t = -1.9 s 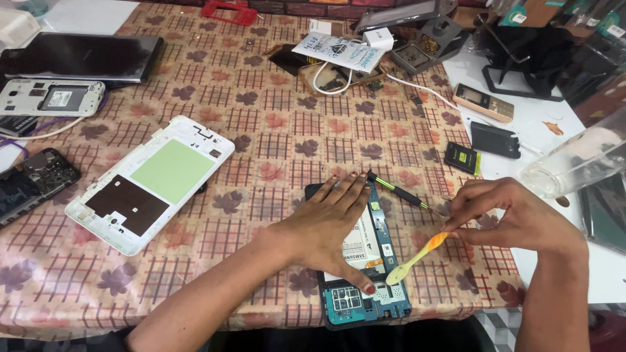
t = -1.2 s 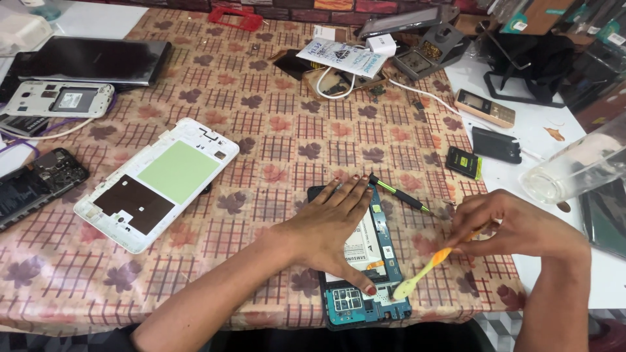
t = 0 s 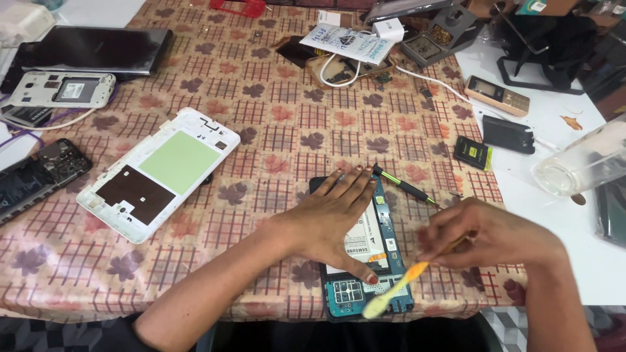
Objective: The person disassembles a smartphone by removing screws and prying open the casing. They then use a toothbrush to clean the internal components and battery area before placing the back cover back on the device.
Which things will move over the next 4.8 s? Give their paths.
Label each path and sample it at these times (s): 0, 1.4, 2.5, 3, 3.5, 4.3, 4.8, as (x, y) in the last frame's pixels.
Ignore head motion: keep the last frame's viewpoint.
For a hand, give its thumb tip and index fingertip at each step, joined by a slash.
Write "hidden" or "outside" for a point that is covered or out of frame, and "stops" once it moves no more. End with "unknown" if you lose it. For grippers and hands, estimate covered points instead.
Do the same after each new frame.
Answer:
yellow and orange toothbrush: (417, 270) (426, 257) (429, 258) (397, 252) (393, 257) (442, 141) (433, 149)
left hand: (368, 289)/(366, 182) (365, 288)/(364, 183) (365, 288)/(364, 182) (368, 232)/(366, 183) (371, 232)/(368, 182) (333, 174)/(334, 142) (241, 167)/(202, 89)
right hand: (443, 269)/(424, 259) (446, 258)/(429, 243) (451, 258)/(428, 244) (419, 252)/(404, 240) (411, 253)/(399, 245) (461, 191)/(439, 161) (411, 211)/(412, 180)

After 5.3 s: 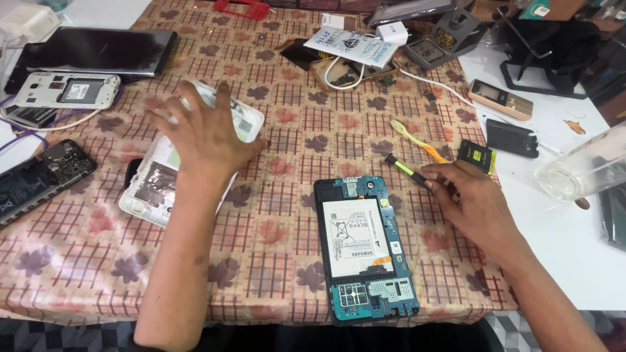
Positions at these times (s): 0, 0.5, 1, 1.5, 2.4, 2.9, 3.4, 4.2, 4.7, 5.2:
black and green screwdriver: (416, 177) (420, 179) (405, 165) (347, 113) (351, 117) (386, 139) (380, 140) (375, 145) stops
white back cover: (191, 154) (187, 176) stops
left hand: (263, 148)/(217, 86) (298, 165)/(281, 122) (323, 213)/(315, 186) (320, 210)/(304, 189) (321, 209)/(305, 191) (333, 187)/(340, 170) (337, 194)/(340, 179) (343, 202)/(339, 180) (343, 188)/(341, 179) (342, 189)/(340, 181)
right hand: (433, 186)/(426, 167) (487, 163)/(473, 141) (413, 178)/(385, 138) (345, 117)/(355, 69) (350, 119)/(364, 74) (385, 142)/(413, 103) (380, 143)/(405, 104) (375, 146)/(398, 106) (378, 152)/(402, 114) (377, 152)/(401, 112)

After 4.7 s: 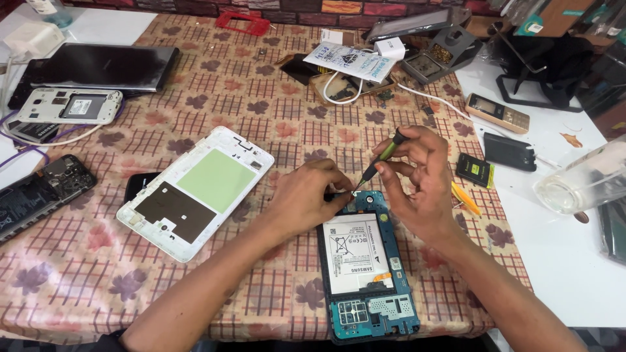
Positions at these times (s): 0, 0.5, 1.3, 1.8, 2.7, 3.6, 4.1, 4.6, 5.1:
black and green screwdriver: (379, 160) (378, 161) (374, 161) (376, 161) (373, 163) (367, 159) (368, 157) stops
left hand: (346, 202)/(345, 192) (346, 202)/(344, 194) (346, 204)/(343, 193) (347, 204)/(343, 192) (348, 203)/(347, 192) (336, 194)/(343, 187) (340, 197)/(344, 189) (339, 194)/(347, 190) (344, 197)/(348, 191)
right hand: (382, 166)/(405, 129) (380, 166)/(404, 127) (376, 166)/(394, 130) (376, 167)/(395, 131) (373, 169)/(390, 134) (372, 172)/(378, 138) (362, 166)/(384, 128) (371, 169)/(384, 132) (370, 164)/(388, 134)

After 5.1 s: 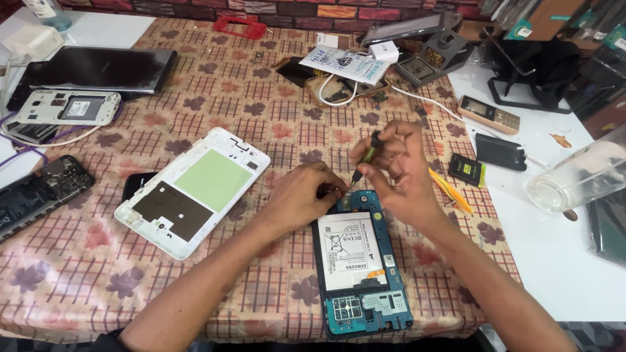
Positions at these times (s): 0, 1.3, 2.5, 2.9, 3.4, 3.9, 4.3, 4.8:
black and green screwdriver: (366, 159) (371, 159) (403, 139) (401, 142) (377, 157) stops
left hand: (338, 199)/(342, 192) (341, 196)/(344, 192) (340, 184)/(346, 176) (338, 192)/(343, 180) (338, 190)/(338, 179) (340, 198)/(339, 184) (339, 193)/(340, 189) (337, 195)/(341, 190)
right hand: (363, 166)/(381, 137) (373, 170)/(389, 135) (404, 146)/(435, 110) (402, 148)/(433, 115) (373, 163)/(398, 127) (373, 163)/(399, 127) (377, 162)/(406, 127) (374, 165)/(402, 132)

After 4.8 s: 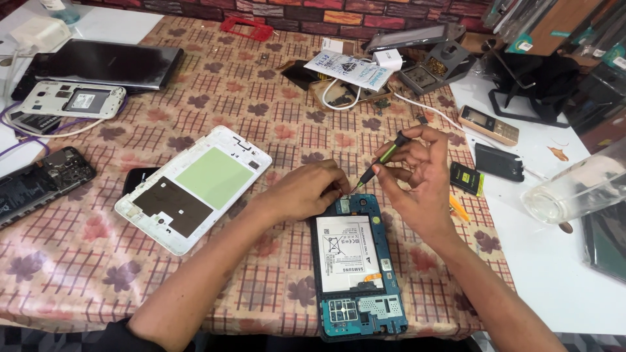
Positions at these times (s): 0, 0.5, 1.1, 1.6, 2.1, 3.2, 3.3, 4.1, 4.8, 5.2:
black and green screwdriver: (380, 161) (421, 189) (412, 278) (386, 282) (388, 283) (396, 281) (395, 282) (473, 273) (489, 295) (486, 268)
left hand: (338, 196)/(342, 191) (356, 222)/(373, 207) (324, 327)/(385, 290) (326, 326)/(367, 290) (326, 325)/(371, 290) (329, 327)/(368, 296) (331, 325)/(357, 299) (381, 282)/(387, 276) (383, 274)/(395, 266) (386, 263)/(401, 252)
right hand: (377, 168)/(405, 136) (422, 192)/(458, 158) (415, 290)/(444, 246) (391, 295)/(417, 250) (389, 296)/(414, 251) (399, 291)/(430, 250) (398, 294)/(430, 252) (475, 276)/(542, 277) (482, 292)/(560, 321) (478, 263)/(552, 264)

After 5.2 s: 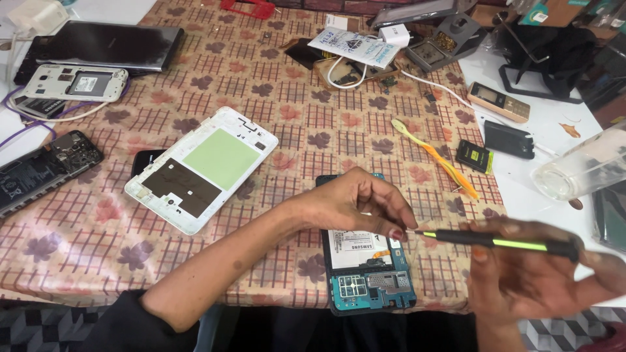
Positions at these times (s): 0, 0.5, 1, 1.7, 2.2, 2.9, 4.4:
black and green screwdriver: (494, 242) (440, 142) (429, 132) (426, 134) (428, 136) (427, 137) (392, 267)
left hand: (393, 238)/(408, 227) (386, 198)/(399, 178) (377, 186)/(391, 164) (376, 190)/(391, 165) (377, 189)/(391, 165) (376, 191)/(393, 167) (348, 294)/(390, 246)
right hand: (485, 237)/(561, 236) (442, 145)/(495, 102) (431, 136)/(476, 98) (426, 141)/(466, 103) (427, 143)/(468, 104) (426, 144)/(467, 106) (400, 283)/(398, 244)

